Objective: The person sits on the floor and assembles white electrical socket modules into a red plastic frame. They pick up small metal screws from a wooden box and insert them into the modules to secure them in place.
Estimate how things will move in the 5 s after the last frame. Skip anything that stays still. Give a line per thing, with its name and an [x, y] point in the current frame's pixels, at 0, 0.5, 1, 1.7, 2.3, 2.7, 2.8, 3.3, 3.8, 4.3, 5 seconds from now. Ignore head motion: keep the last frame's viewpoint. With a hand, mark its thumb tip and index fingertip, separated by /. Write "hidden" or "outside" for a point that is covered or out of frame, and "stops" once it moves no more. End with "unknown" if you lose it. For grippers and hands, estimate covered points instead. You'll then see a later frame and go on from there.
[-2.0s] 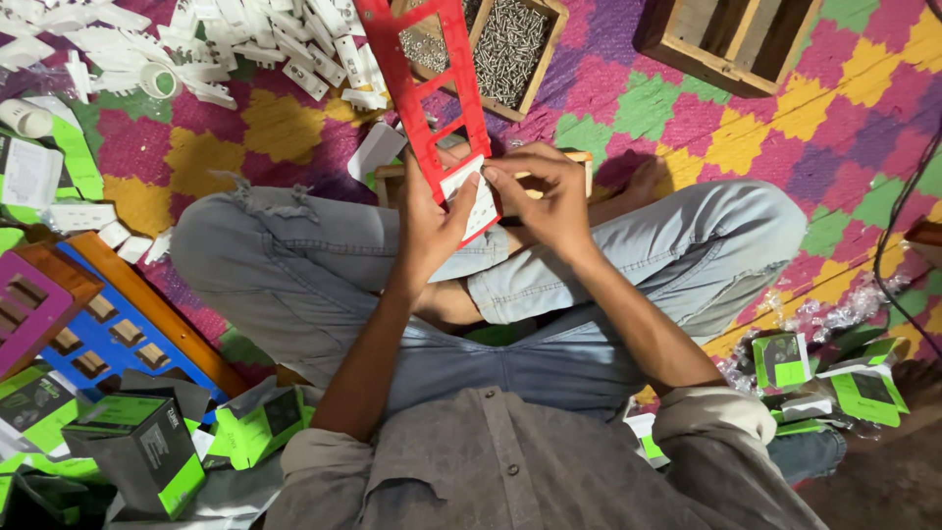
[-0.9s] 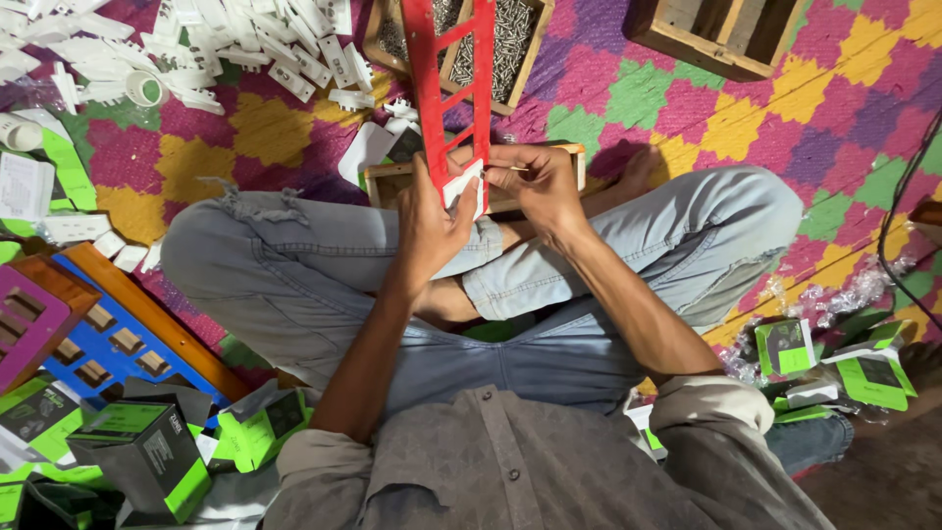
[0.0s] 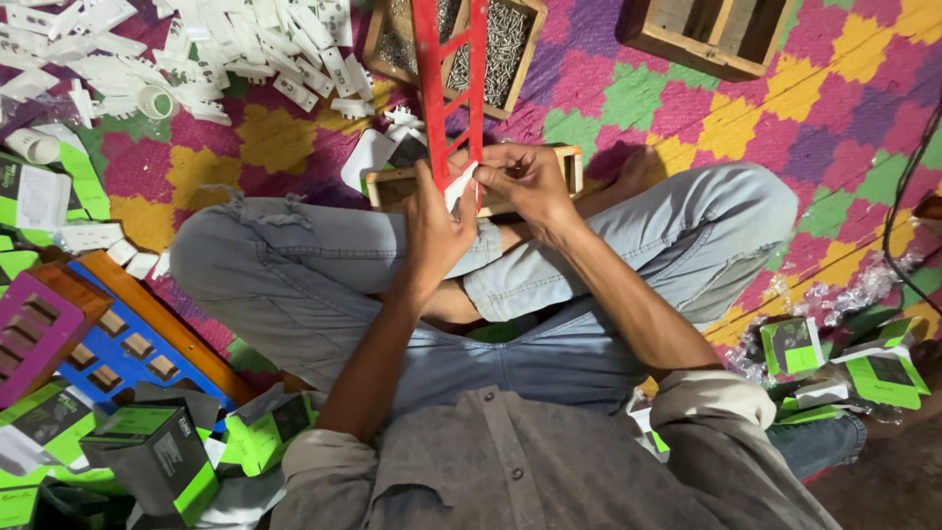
red plastic frame with white socket modules: [453, 88] [434, 87] [413, 89] [526, 129] [428, 113] [463, 181] [471, 192] [498, 159] [510, 156] [520, 165] [551, 188]
left hand: [470, 185]/[439, 158] [462, 176]/[439, 154] [458, 176]/[437, 163] [482, 179]/[467, 173] [456, 180]/[435, 162] [459, 224]/[462, 188] [459, 238]/[468, 198] [492, 228]/[489, 163] [502, 229]/[495, 163] [514, 224]/[503, 163] [493, 199]/[461, 153]
right hand: [475, 172]/[467, 160] [474, 168]/[475, 152] [468, 177]/[474, 166] [497, 155]/[475, 176] [463, 185]/[471, 190] [480, 243]/[476, 227] [489, 257]/[478, 243] [521, 208]/[506, 200] [498, 212]/[489, 206] [490, 220]/[492, 191] [517, 185]/[526, 168]

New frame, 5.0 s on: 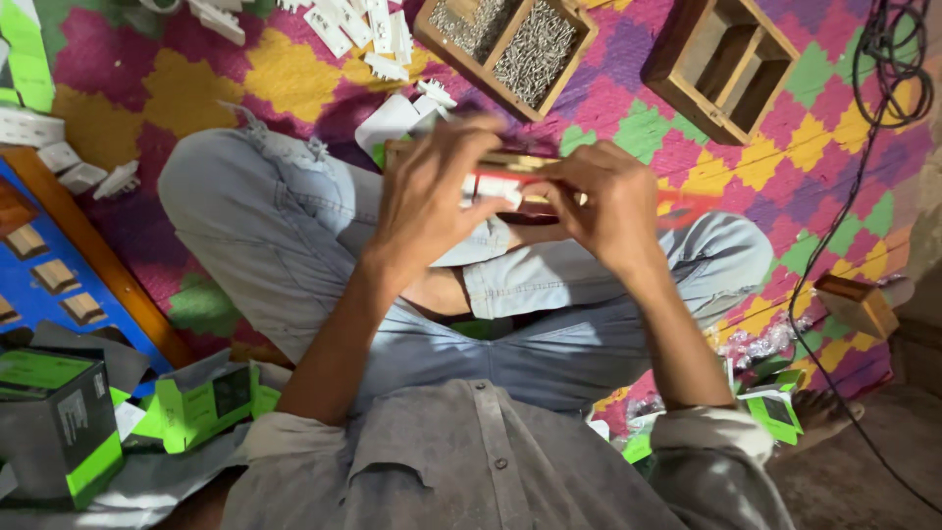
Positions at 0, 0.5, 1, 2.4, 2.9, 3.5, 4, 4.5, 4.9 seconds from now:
red plastic frame with white socket modules: [567, 199] [497, 155] [489, 157] [389, 49] [360, 48] [346, 29] [391, 48] [463, 84] [462, 86]
left hand: [507, 197]/[492, 145] [522, 204]/[494, 132] [511, 215]/[482, 130] [367, 161]/[436, 113] [332, 163]/[409, 113] [323, 123]/[385, 86] [354, 115]/[425, 105] [408, 134]/[474, 145] [409, 137]/[469, 148]
right hand: [533, 189]/[545, 175] [526, 160]/[521, 151] [502, 171]/[505, 157] [412, 204]/[490, 125] [504, 125]/[483, 112] [459, 33]/[456, 16] [505, 70]/[513, 73] [507, 152]/[507, 138] [490, 158]/[494, 141]

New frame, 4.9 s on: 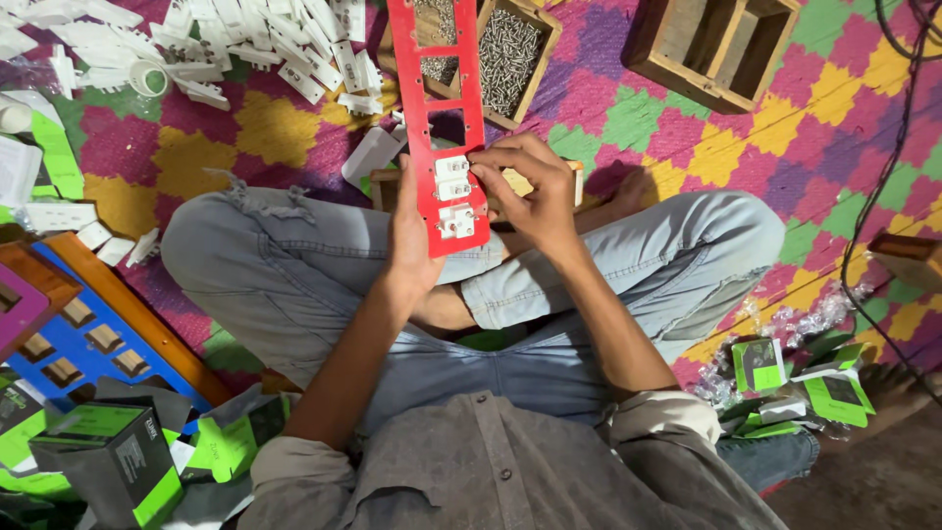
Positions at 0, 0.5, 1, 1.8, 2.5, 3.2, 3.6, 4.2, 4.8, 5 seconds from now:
red plastic frame with white socket modules: [443, 103] [439, 101] [438, 102] [436, 104] [418, 100] [417, 100] [416, 99] [416, 99] [379, 107] [360, 106]
left hand: [398, 161]/[461, 162] [398, 160]/[459, 160] [395, 160]/[456, 158] [393, 163]/[453, 161] [377, 161]/[438, 150] [375, 161]/[443, 152] [375, 160]/[442, 152] [373, 161]/[440, 152] [429, 178]/[399, 143] [401, 162]/[379, 143]
right hand: [478, 170]/[479, 153] [476, 170]/[478, 155] [476, 169]/[480, 152] [473, 170]/[479, 155] [465, 193]/[467, 157] [463, 192]/[470, 156] [461, 192]/[470, 166] [462, 190]/[471, 165] [466, 207]/[451, 179] [492, 100]/[494, 76]

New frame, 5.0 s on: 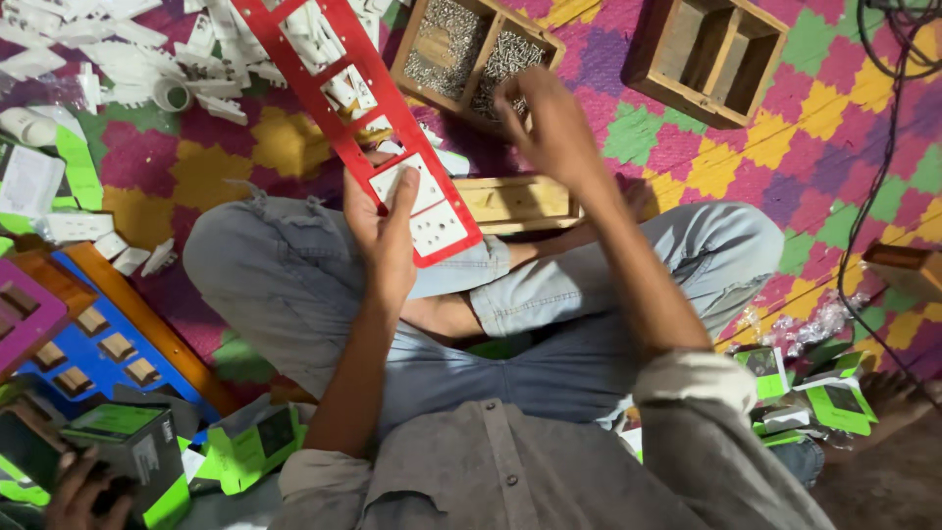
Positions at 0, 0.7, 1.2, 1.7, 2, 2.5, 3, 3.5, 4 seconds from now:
right hand: [497, 115]/[499, 93] [499, 112]/[490, 48] [522, 65]/[494, 54] [535, 59]/[522, 50] [528, 77]/[520, 60] [518, 85]/[517, 74] [512, 82]/[517, 73] [512, 85]/[517, 75] [525, 69]/[518, 63]

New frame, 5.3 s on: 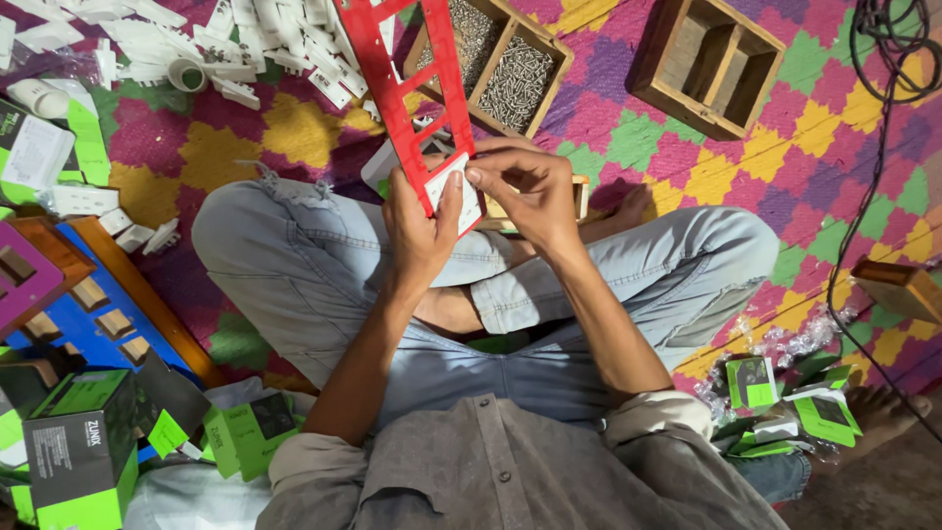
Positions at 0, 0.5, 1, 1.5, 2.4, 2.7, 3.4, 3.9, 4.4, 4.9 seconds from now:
red plastic frame with white socket modules: [419, 85] [415, 85] [417, 86] [427, 83] [428, 107] [439, 111] [456, 259] [321, 106] [399, 138] [394, 137]
left hand: [456, 178]/[437, 163] [452, 181]/[431, 165] [448, 183]/[426, 170] [454, 178]/[430, 166] [452, 181]/[430, 168] [452, 181]/[408, 136] [492, 337]/[532, 253] [308, 142]/[353, 90] [328, 145]/[406, 100] [324, 136]/[398, 91]
right hand: [474, 175]/[472, 164] [471, 180]/[466, 168] [465, 182]/[463, 173] [470, 172]/[473, 153] [467, 167]/[462, 157] [488, 169]/[476, 150] [541, 243]/[522, 226] [490, 79]/[482, 71] [463, 55]/[461, 48] [454, 54]/[469, 41]

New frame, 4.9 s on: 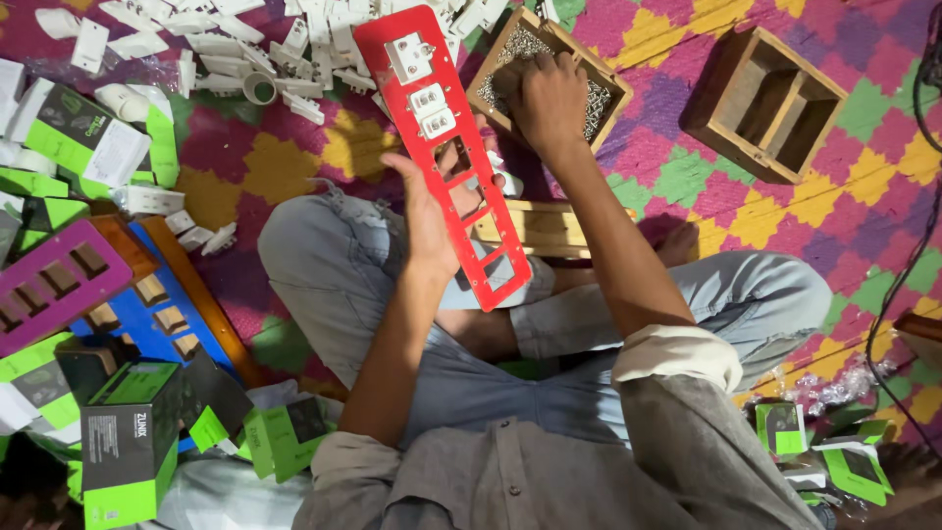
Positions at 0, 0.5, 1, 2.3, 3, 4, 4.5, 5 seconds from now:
red plastic frame with white socket modules: [446, 159] [491, 182] [528, 211] [518, 201] [504, 211] [601, 164] [648, 148] [650, 124]
left hand: [380, 155]/[453, 114] [447, 153]/[512, 146] [494, 180]/[554, 193] [476, 170]/[542, 175] [473, 176]/[523, 178] [508, 253]/[469, 203] [387, 320]/[351, 293] [367, 265]/[301, 275]
right hand: [508, 78]/[524, 67] [562, 159]/[570, 154] [562, 193]/[566, 179] [540, 219]/[557, 178] [532, 217]/[554, 178] [622, 179]/[598, 162] [681, 122]/[635, 97] [679, 120]/[628, 109]

